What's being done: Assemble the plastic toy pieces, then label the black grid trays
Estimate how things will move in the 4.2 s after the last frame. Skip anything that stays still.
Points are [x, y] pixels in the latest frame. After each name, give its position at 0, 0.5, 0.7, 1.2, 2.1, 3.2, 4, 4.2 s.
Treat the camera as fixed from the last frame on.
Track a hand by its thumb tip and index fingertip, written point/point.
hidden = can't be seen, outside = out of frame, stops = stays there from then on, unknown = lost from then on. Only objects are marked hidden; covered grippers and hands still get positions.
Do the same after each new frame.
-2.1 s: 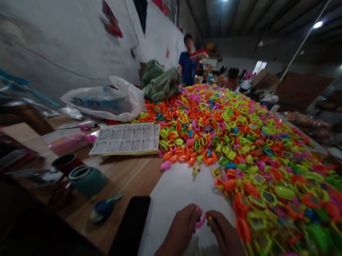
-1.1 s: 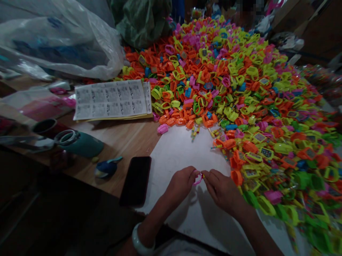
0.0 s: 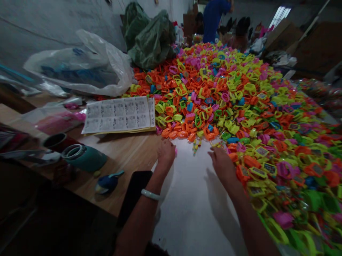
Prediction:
pink plastic toy watch: [175, 151] [177, 162] [177, 162] [174, 164] [179, 160] [174, 162] hidden hidden
bunch of small yellow and red toy pen pieces: [197, 144] [197, 144] [197, 144] [189, 144] [197, 176] [183, 186] [217, 185] [223, 185]
left hand: [174, 146]/[173, 147] [179, 162]/[178, 162] [180, 163]/[178, 164] [176, 164]/[177, 166] [180, 162]/[185, 162] [175, 163]/[180, 167] unknown
right hand: [214, 154]/[212, 150] [201, 149]/[202, 147] [202, 143]/[199, 141] [188, 145]/[191, 144] [206, 181]/[201, 177] [186, 186]/[185, 185] unknown

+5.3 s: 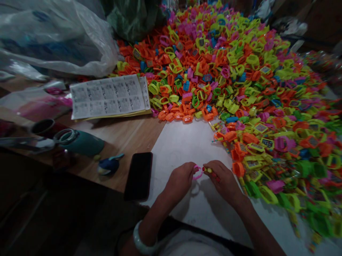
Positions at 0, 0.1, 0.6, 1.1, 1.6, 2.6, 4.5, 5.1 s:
pink plastic toy watch: [198, 172] [198, 172] [198, 177] [196, 184] [197, 185] hidden hidden hidden
bunch of small yellow and red toy pen pieces: [209, 171] [209, 172] [209, 177] [207, 185] [208, 186] [212, 148] hidden [205, 160]
orange plastic toy watch: [188, 119] [188, 119] [188, 119] [188, 119] [188, 119] [193, 134] [286, 143] hidden
orange plastic toy watch: [170, 117] [170, 117] [170, 117] [170, 117] [170, 117] [170, 117] [162, 115] [196, 157]
left hand: [196, 169]/[197, 173] [196, 169]/[197, 174] [196, 169]/[196, 178] [198, 176]/[198, 184] [201, 178]/[199, 186] [195, 139]/[194, 138] [175, 116]/[172, 113] [194, 158]/[194, 151]
right hand: [208, 172]/[203, 168] [208, 171]/[203, 168] [206, 177]/[201, 173] [205, 184]/[202, 180] [205, 184]/[204, 186] [208, 149]/[209, 143] [277, 159]/[292, 143] [202, 159]/[200, 159]

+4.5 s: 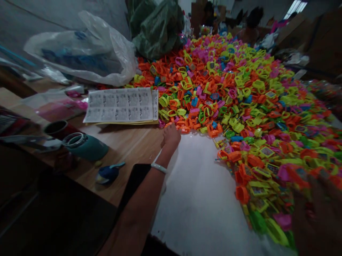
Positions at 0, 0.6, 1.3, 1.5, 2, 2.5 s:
orange plastic toy watch: [170, 127] [200, 175] [200, 185] [201, 185] [199, 195] [231, 173]
left hand: [182, 130]/[179, 126] [197, 176]/[197, 168] [200, 180]/[202, 184] [200, 181]/[202, 185] [200, 184]/[197, 195] [206, 178]/[205, 172]
right hand: [288, 191]/[305, 177] [205, 179]/[203, 178] [207, 189]/[205, 182] [208, 188]/[204, 182] [207, 196]/[204, 192] [244, 181]/[242, 172]

